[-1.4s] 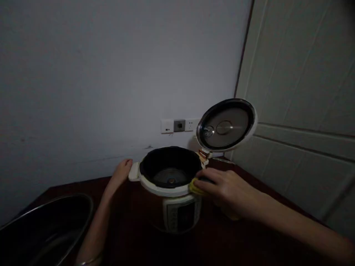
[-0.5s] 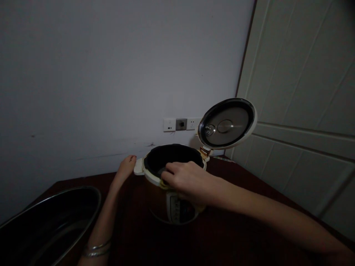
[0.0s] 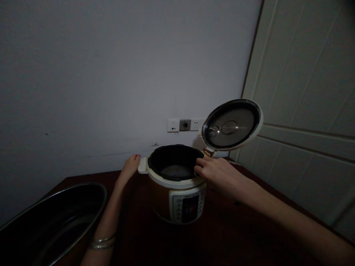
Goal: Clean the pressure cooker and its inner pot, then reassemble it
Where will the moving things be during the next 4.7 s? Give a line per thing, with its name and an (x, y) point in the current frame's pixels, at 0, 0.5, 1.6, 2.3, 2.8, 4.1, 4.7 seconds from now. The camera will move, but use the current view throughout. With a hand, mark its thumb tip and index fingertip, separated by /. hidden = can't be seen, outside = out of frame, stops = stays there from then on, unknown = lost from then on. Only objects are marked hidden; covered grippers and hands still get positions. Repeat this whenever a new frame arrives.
yellow and gray cleaning cloth: (197, 172) (150, 181) (204, 174) (200, 178) (178, 166) (162, 172) (183, 183)
left hand: (139, 156)/(143, 160) (139, 156)/(142, 155) (146, 156)/(147, 156) (147, 157)/(150, 157) (148, 157)/(151, 160) stops
right hand: (205, 173)/(200, 176) (153, 191)/(148, 189) (215, 176)/(200, 170) (204, 175)/(202, 180) (187, 165)/(176, 166) (143, 182)/(138, 176) (181, 197)/(173, 194)

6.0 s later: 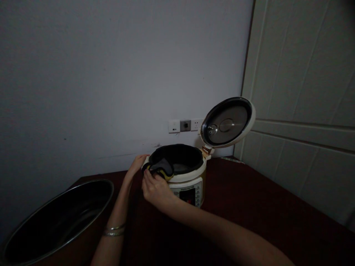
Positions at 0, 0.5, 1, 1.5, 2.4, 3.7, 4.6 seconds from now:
yellow and gray cleaning cloth: (160, 169) (194, 185) (186, 188) (189, 190) (188, 222) (183, 214) (183, 233)
left hand: (148, 156)/(151, 158) (142, 154)/(146, 152) (158, 185)/(165, 178) (178, 204)/(184, 193) (172, 228)/(174, 226) (170, 227)/(179, 222) (163, 221)/(167, 216)
right hand: (145, 186)/(143, 178) (198, 195)/(188, 187) (195, 197)/(183, 185) (195, 199)/(184, 188) (200, 232)/(188, 226) (193, 225)/(181, 220) (207, 229)/(198, 224)

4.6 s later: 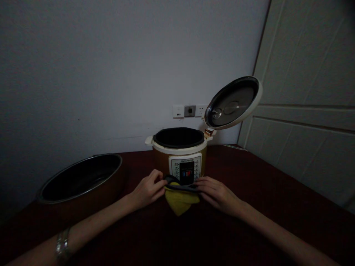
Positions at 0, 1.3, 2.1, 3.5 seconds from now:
yellow and gray cleaning cloth: (180, 197) (228, 162) (185, 173) (186, 176)
left hand: (163, 187)/(168, 183) (177, 169)/(179, 169) (160, 149)/(168, 145) (157, 150)/(166, 145)
right hand: (202, 195)/(194, 191) (227, 161)/(227, 157) (189, 181)/(176, 177) (183, 185)/(172, 181)

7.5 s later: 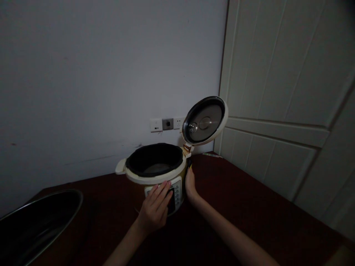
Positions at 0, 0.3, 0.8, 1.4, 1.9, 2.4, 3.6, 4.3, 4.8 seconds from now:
yellow and gray cleaning cloth: (189, 164) (190, 184) (155, 191) (164, 190) (171, 189) (158, 195) (126, 201) (136, 199) (139, 197)
left hand: (163, 204)/(173, 193) (161, 206)/(173, 194) (117, 176)/(125, 165) (115, 177)/(124, 167) (124, 171)/(127, 162) (136, 195)/(138, 199) (123, 191)/(117, 187) (131, 192)/(128, 184) (140, 193)/(134, 182)
right hand: (187, 167)/(180, 164) (187, 178)/(182, 178) (144, 207)/(137, 201) (156, 206)/(148, 202) (164, 207)/(157, 201) (153, 215)/(138, 205) (184, 226)/(176, 218) (185, 223)/(177, 212) (184, 224)/(178, 213)

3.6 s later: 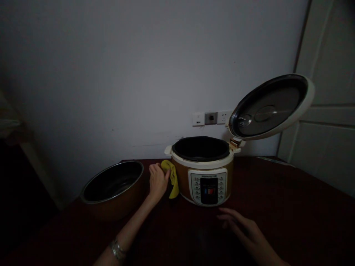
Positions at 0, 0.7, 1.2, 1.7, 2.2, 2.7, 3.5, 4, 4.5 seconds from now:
yellow and gray cleaning cloth: (171, 178) (178, 179) (181, 177) (183, 188) (178, 183) (179, 171) (178, 205) (196, 228) (207, 221)
left hand: (169, 169)/(164, 166) (175, 172)/(172, 165) (183, 173)/(178, 164) (183, 183)/(182, 177) (179, 176)/(176, 170) (182, 169)/(177, 159) (178, 193)/(175, 187) (193, 211)/(192, 205) (212, 219)/(204, 212)
right hand: (228, 220)/(217, 209) (228, 218)/(219, 205) (227, 219)/(220, 207) (227, 221)/(220, 208) (226, 222)/(219, 210) (225, 223)/(218, 212) (223, 222)/(216, 214) (197, 228)/(192, 211) (210, 213)/(202, 210)

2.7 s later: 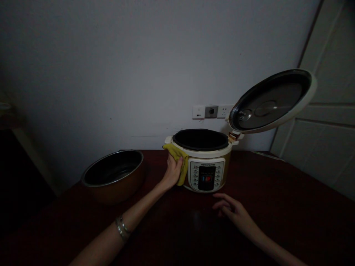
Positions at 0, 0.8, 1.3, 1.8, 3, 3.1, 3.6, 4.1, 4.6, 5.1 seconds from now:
yellow and gray cleaning cloth: (178, 160) (176, 191) (192, 210) (203, 204) (197, 218) (195, 217) (191, 206) (204, 202) (196, 198) (215, 196)
left hand: (181, 159)/(176, 149) (177, 180)/(173, 176) (190, 196)/(189, 191) (208, 202)/(201, 197) (191, 209)/(189, 205) (191, 208)/(190, 202) (185, 197)/(184, 200) (199, 194)/(195, 198) (189, 188)/(184, 196) (196, 191)/(197, 197)
right hand: (219, 207)/(213, 198) (217, 205)/(211, 199) (194, 210)/(189, 196) (207, 197)/(199, 195) (203, 213)/(196, 207) (203, 213)/(195, 207) (198, 201)/(202, 209) (212, 192)/(214, 200) (204, 193)/(206, 199) (227, 188)/(227, 190)

